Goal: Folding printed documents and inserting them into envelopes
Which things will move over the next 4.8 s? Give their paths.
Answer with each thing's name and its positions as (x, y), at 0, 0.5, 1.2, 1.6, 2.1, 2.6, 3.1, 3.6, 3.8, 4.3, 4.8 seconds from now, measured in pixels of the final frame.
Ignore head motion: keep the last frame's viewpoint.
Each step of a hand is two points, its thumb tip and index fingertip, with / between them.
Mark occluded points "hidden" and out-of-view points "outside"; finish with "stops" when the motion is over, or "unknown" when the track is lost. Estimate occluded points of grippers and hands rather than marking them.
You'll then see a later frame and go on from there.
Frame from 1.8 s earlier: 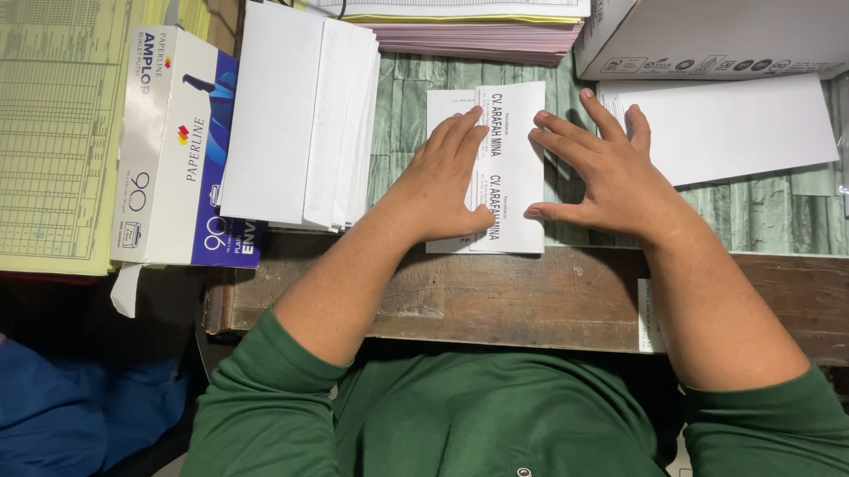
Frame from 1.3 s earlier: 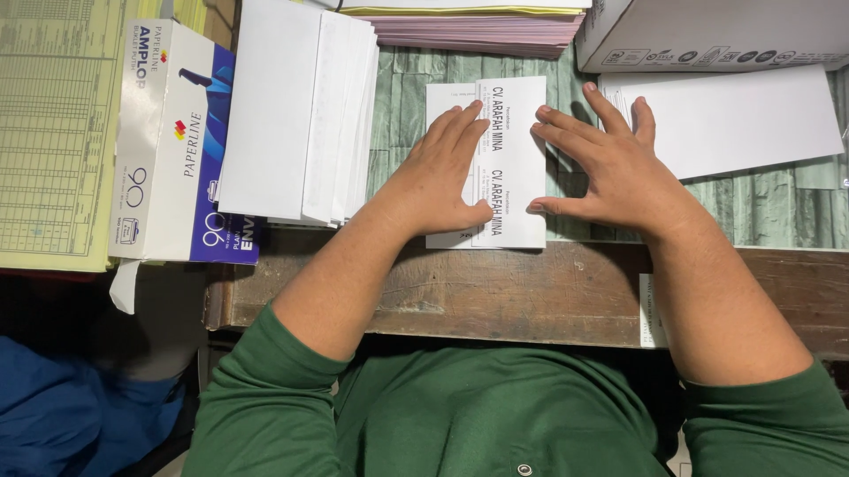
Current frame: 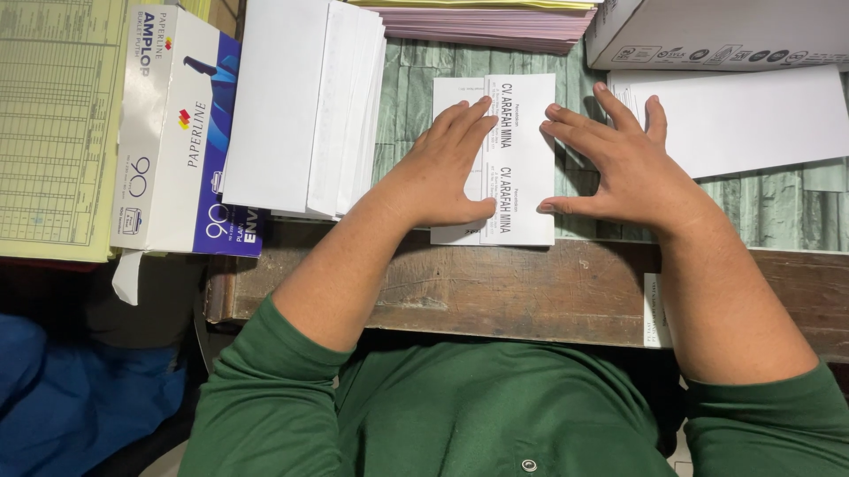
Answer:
white CV. Arafah Mina printed document: (507, 160) (505, 159) (499, 162) (499, 163) (499, 165) (511, 158) (531, 119) (506, 152) (504, 161) (514, 164) (518, 166)
left hand: (494, 208)/(493, 117) (504, 227)/(491, 117) (505, 231)/(488, 125) (505, 231)/(489, 124) (504, 231)/(489, 127) (509, 235)/(503, 113) (445, 81)/(477, 61) (474, 134)/(459, 95) (467, 143)/(458, 118) (495, 113)/(496, 108) (514, 171)/(522, 139)
right hand: (546, 216)/(543, 122) (544, 214)/(541, 120) (537, 226)/(542, 171) (570, 286)/(568, 269) (517, 184)/(531, 129) (548, 161)/(581, 99) (592, 137)/(608, 141) (567, 172)/(553, 171) (539, 177)/(535, 154) (537, 178)/(535, 151) (538, 184)/(535, 155)

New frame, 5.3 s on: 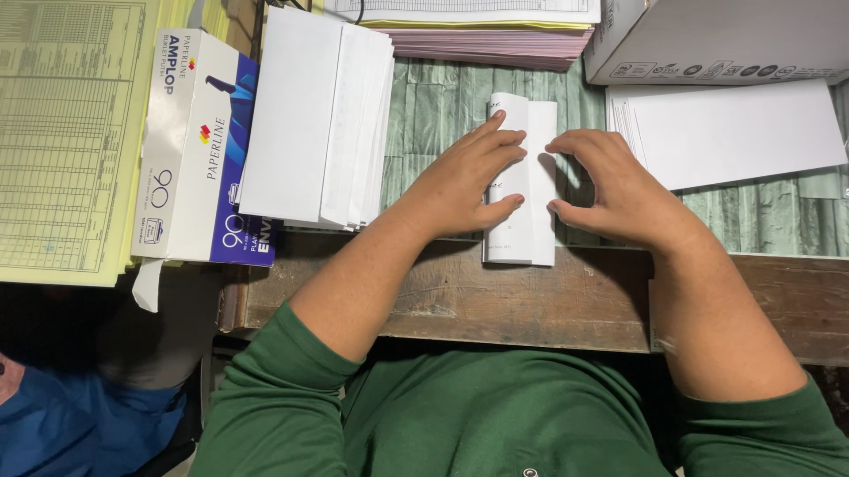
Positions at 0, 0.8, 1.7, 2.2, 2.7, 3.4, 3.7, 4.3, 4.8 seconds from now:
left hand: (523, 203)/(522, 160) (523, 218)/(523, 146) (528, 218)/(523, 144) (514, 213)/(510, 135) (513, 221)/(502, 129) (519, 254)/(494, 121) (516, 251)/(494, 120) (511, 263)/(492, 123) (520, 262)/(499, 140)
right hand: (552, 207)/(547, 149) (550, 220)/(548, 154) (547, 219)/(528, 180) (551, 220)/(531, 182) (548, 219)/(532, 182) (535, 214)/(504, 174) (527, 217)/(487, 171) (535, 256)/(487, 224) (532, 257)/(484, 217)

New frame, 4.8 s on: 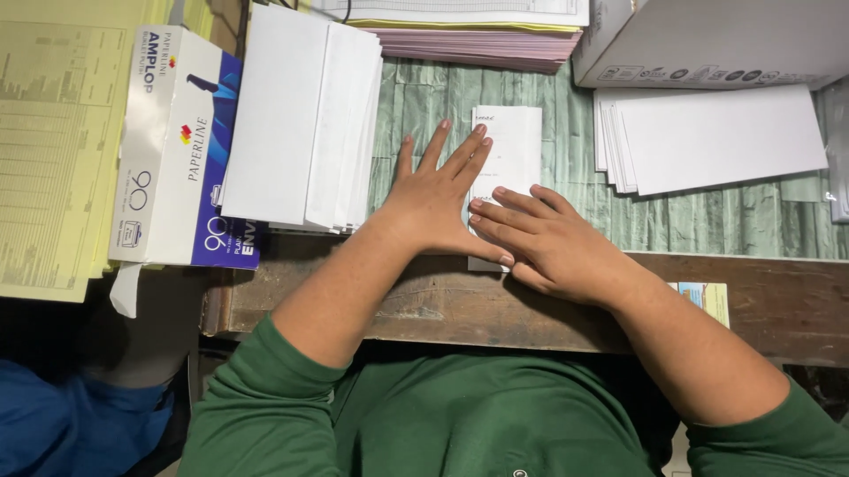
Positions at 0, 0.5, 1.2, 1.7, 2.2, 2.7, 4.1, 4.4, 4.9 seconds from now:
white CV. Arafah Mina printed document: (507, 186) (502, 191) (490, 200) (516, 217) (555, 242) stops
white envelope: (720, 139) (720, 139) (723, 146) (720, 71) (569, 159) (574, 140) (571, 142) (544, 180) (543, 113)
left hand: (507, 266)/(487, 143) (489, 286)/(484, 144) (512, 264)/(487, 139) (558, 223)/(553, 130) (532, 177)/(511, 106) (521, 182)/(504, 104) (482, 135)/(493, 118) (488, 127)/(478, 88) (384, 110)/(464, 83)
right hand: (519, 260)/(472, 220) (519, 256)/(488, 224) (745, 194)/(718, 159) (740, 107)/(795, 57) (563, 160)/(565, 139) (592, 140)/(597, 117) (648, 112)/(670, 99) (649, 131)/(628, 122) (652, 107)/(651, 103)

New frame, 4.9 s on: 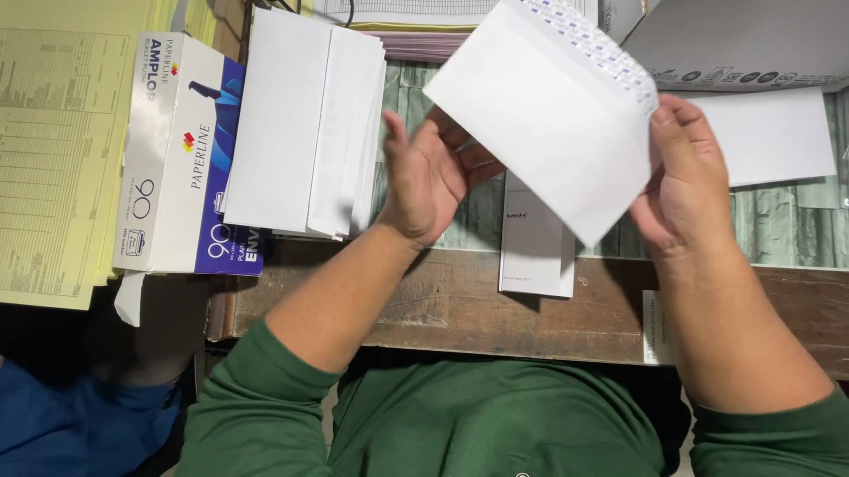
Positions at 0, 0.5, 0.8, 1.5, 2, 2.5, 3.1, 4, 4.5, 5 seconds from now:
white CV. Arafah Mina printed document: (536, 233) (536, 233) (536, 233) (536, 233) (536, 233) (561, 236) (567, 241) (608, 161) (533, 193) (604, 143)
white envelope: (547, 119) (524, 112) (480, 147) (515, 119) (505, 107) (483, 144) (486, 149) (485, 141) (513, 122) (489, 130)
left hand: (382, 121)/(466, 90) (495, 143)/(473, 101) (535, 170)/(399, 88) (540, 189)/(417, 67) (495, 161)/(405, 53) (491, 161)/(431, 73) (493, 167)/(437, 85) (501, 165)/(437, 77) (514, 199)/(459, 87) (507, 156)/(419, 68)
right hand: (659, 113)/(659, 109) (573, 176)/(586, 161) (557, 172)/(566, 168) (541, 204)/(549, 195) (553, 176)/(569, 133) (562, 247)/(520, 199) (592, 256)/(535, 216) (587, 200)/(626, 188) (531, 212)/(562, 130) (594, 163)/(615, 123)

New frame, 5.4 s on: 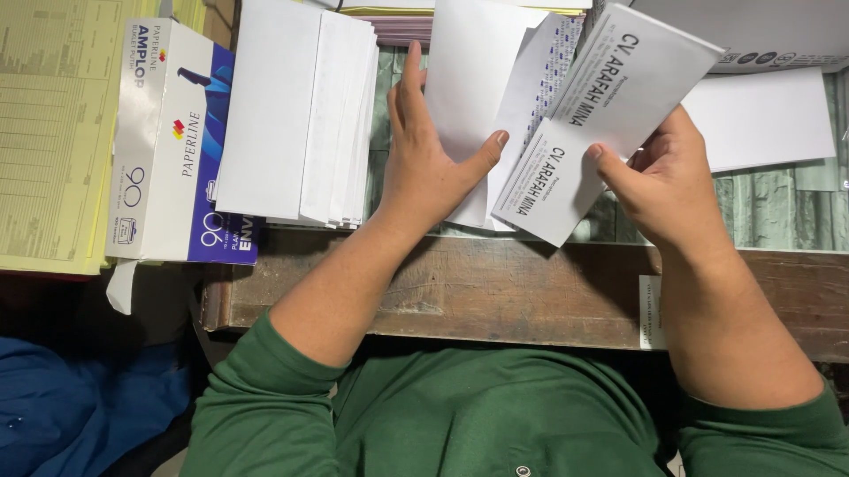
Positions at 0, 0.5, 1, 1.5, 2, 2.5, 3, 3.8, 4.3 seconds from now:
white CV. Arafah Mina printed document: (604, 126) (575, 139) (578, 141) (573, 138) (594, 127) hidden hidden hidden hidden
white envelope: (488, 109) (495, 106) (499, 105) (502, 104) (541, 118) (521, 123) (532, 136) (507, 148) (567, 63)
left hand: (505, 140)/(412, 48) (519, 149)/(417, 49) (525, 155)/(425, 52) (526, 157)/(424, 52) (541, 183)/(452, 58) (479, 127)/(472, 82) (515, 151)/(498, 92) (490, 137)/(482, 108) (408, 171)/(423, 204)
right hand: (595, 147)/(615, 100) (573, 156)/(580, 116) (575, 156)/(581, 124) (574, 157)/(574, 122) (579, 142)/(579, 121) (580, 155)/(582, 123) (558, 170)/(561, 126) (559, 178)/(537, 130) (552, 102)/(553, 126)

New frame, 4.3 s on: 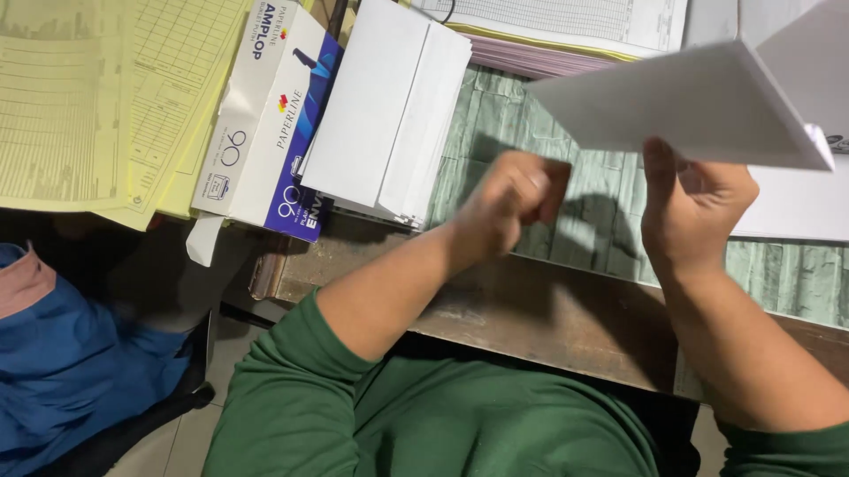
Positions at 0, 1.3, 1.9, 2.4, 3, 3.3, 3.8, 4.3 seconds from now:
white envelope: (677, 109) (367, 93) stops
white form printed with tables: (557, 19) outside outside outside (598, 160) (602, 180) (598, 229) (572, 206)
left hand: (526, 178)/(513, 212) (563, 287)/(548, 286) (570, 294)/(550, 286) (578, 284)/(554, 277) (615, 304)/(632, 285) (627, 299)/(625, 269) (559, 267)/(578, 208) (550, 249)/(552, 185)
right hand: (656, 142)/(644, 164) (635, 41)/(612, 28) outside (637, 24)/(616, 48) (693, 243)/(682, 216) (738, 181)/(744, 132) (710, 224)/(732, 157) (688, 227)/(669, 192)

